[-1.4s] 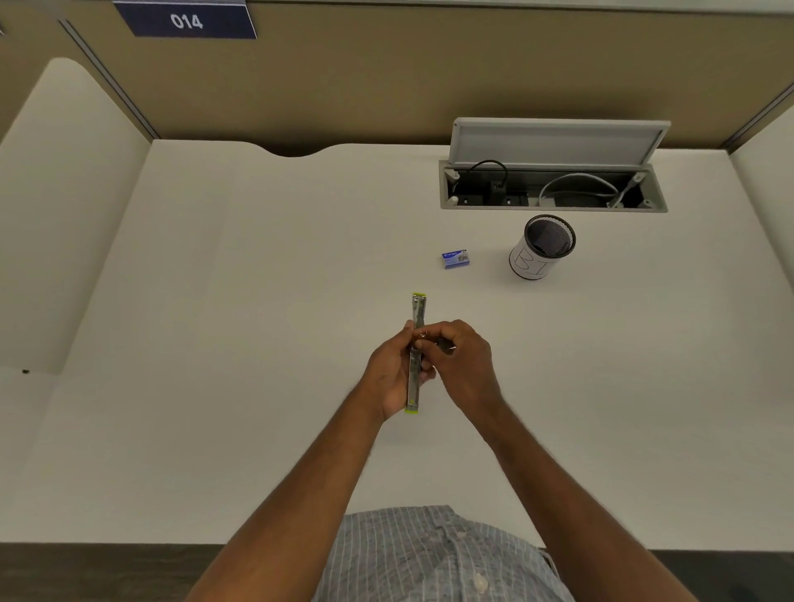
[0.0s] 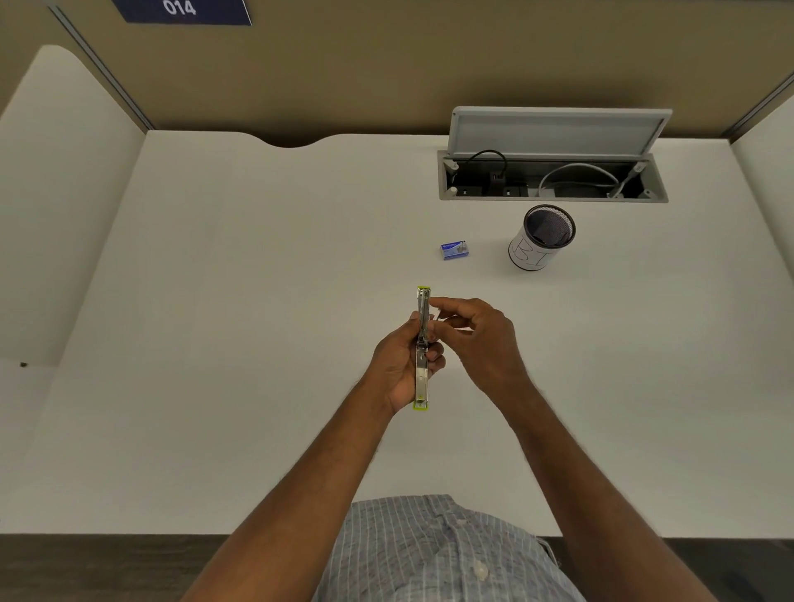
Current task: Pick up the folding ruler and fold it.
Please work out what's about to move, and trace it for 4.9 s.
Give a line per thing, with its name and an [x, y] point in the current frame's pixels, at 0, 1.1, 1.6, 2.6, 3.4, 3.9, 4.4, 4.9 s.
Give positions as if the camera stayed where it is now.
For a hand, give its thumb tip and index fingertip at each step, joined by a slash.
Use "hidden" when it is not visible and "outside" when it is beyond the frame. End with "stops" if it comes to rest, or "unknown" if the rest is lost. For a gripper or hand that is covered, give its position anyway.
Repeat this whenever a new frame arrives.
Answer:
silver folding stapler with lime-green tips: [422, 348] [426, 351] [425, 352] [422, 349] [418, 341] [416, 323] [439, 320] [463, 317]
left hand: [421, 317]/[438, 324] [427, 322]/[439, 332] [423, 323]/[436, 335] [420, 318]/[437, 323] [412, 312]/[428, 315] [416, 308]/[431, 315] [432, 318]/[447, 313] [401, 321]/[400, 315]
right hand: [432, 323]/[431, 301] [431, 326]/[435, 317] [431, 328]/[436, 312] [428, 324]/[431, 320] [440, 329]/[429, 306] [410, 359]/[427, 293] [435, 295]/[431, 289] [477, 285]/[447, 287]

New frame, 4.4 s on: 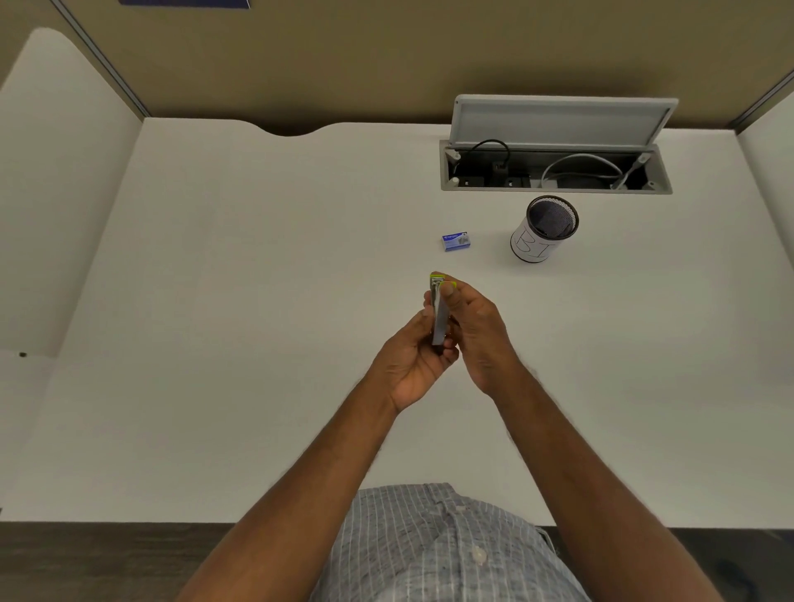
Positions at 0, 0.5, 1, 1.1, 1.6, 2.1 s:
silver folding stapler with lime-green tips: [440, 312] [466, 309] [483, 298] [484, 298] [459, 304] [427, 322]
left hand: [434, 310]/[449, 304] [402, 312]/[401, 307] [393, 332]/[384, 312] [393, 333]/[384, 314] [394, 336]/[386, 314] [393, 345]/[385, 317]
right hand: [437, 286]/[433, 280] [480, 276]/[449, 279] [504, 260]/[462, 265] [509, 260]/[462, 264] [461, 281]/[440, 276] [421, 333]/[424, 309]

